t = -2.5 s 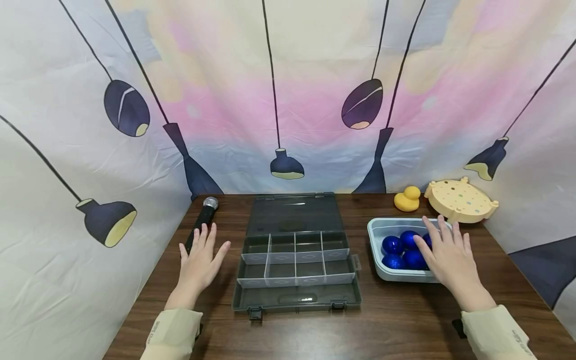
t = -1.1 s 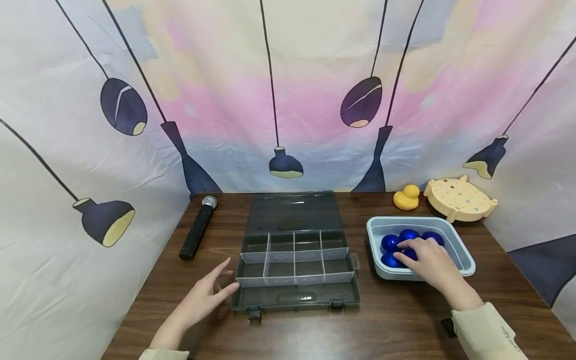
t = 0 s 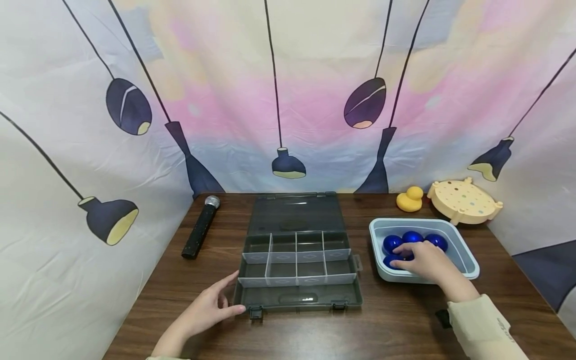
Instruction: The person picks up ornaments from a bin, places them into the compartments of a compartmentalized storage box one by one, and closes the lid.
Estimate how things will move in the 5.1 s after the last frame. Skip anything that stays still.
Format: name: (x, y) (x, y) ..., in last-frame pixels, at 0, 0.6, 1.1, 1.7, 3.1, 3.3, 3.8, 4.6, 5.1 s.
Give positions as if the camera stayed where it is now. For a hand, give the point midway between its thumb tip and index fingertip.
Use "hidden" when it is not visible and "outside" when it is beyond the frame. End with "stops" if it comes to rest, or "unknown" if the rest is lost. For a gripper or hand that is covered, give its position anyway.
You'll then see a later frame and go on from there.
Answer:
blue ball ornament: (393, 262) (393, 262) (395, 251) (382, 235) (316, 241) (306, 249) (293, 245) (274, 238) (260, 239)
right hand: (385, 260) (384, 262) (389, 246) (378, 233) (305, 240) (296, 244) (281, 243) (259, 237) (247, 237)

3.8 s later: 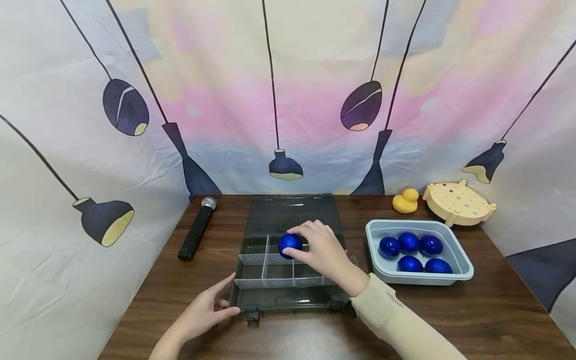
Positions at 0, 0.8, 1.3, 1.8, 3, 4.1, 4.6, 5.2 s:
blue ball ornament: (290, 246) (271, 239) (257, 240) (255, 242) (258, 247) stops
right hand: (278, 244) (256, 238) (244, 238) (242, 240) (246, 243) (355, 229) (409, 253) (433, 267)

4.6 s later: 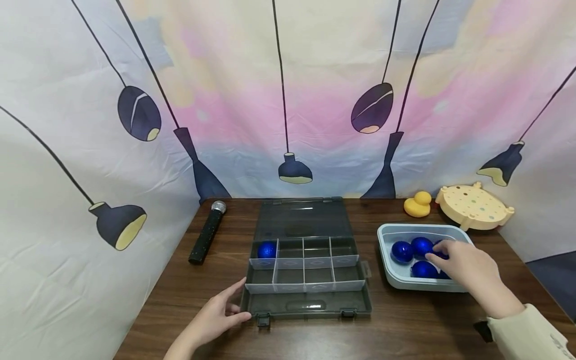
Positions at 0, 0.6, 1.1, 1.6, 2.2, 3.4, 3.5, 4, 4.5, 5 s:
blue ball ornament: (449, 273) (454, 273) (451, 272) (447, 256) (408, 245) (334, 241) (328, 240) (308, 243) (301, 241) (295, 241)
right hand: (423, 258) (448, 273) (447, 272) (444, 255) (406, 243) (329, 241) (323, 240) (302, 242) (294, 240) (288, 240)

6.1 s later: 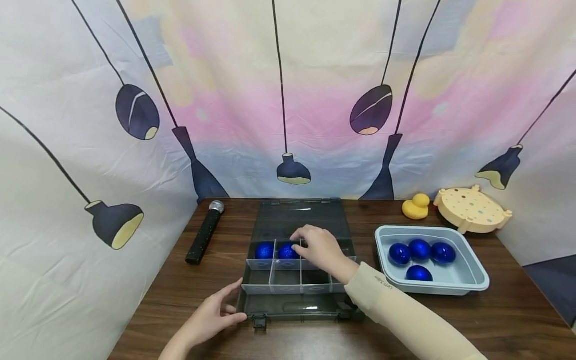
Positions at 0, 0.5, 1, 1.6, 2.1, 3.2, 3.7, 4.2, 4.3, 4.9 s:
shiny blue ball ornament: (400, 254) (400, 254) (400, 254) (400, 254) (400, 254) (397, 254) (398, 250) (399, 246) (398, 241) (369, 237)
right hand: (285, 245) (294, 237) (314, 241) (371, 230) (395, 244) (392, 253) (394, 248) (393, 244) (393, 239) (365, 236)

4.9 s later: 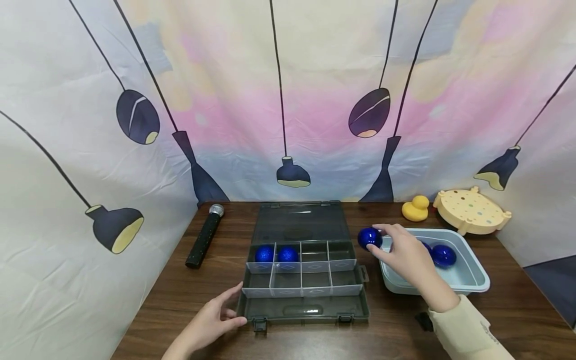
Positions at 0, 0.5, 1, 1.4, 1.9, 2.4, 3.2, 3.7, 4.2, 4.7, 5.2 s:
shiny blue ball ornament: (369, 239) (339, 242) (322, 245) (316, 246) (313, 251) (316, 255) stops
right hand: (365, 238) (332, 241) (313, 246) (307, 247) (302, 252) (306, 259) (337, 255) (384, 262) (413, 271) stops

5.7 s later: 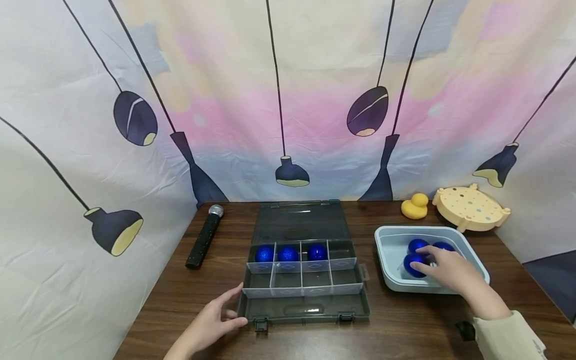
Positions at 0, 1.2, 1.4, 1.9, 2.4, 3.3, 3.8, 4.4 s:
blue ball ornament: (416, 265) (378, 242) (369, 241) (353, 242) (347, 245) (342, 253) stops
right hand: (408, 260) (371, 239) (361, 239) (344, 241) (337, 245) (334, 252) (348, 244) (380, 243)

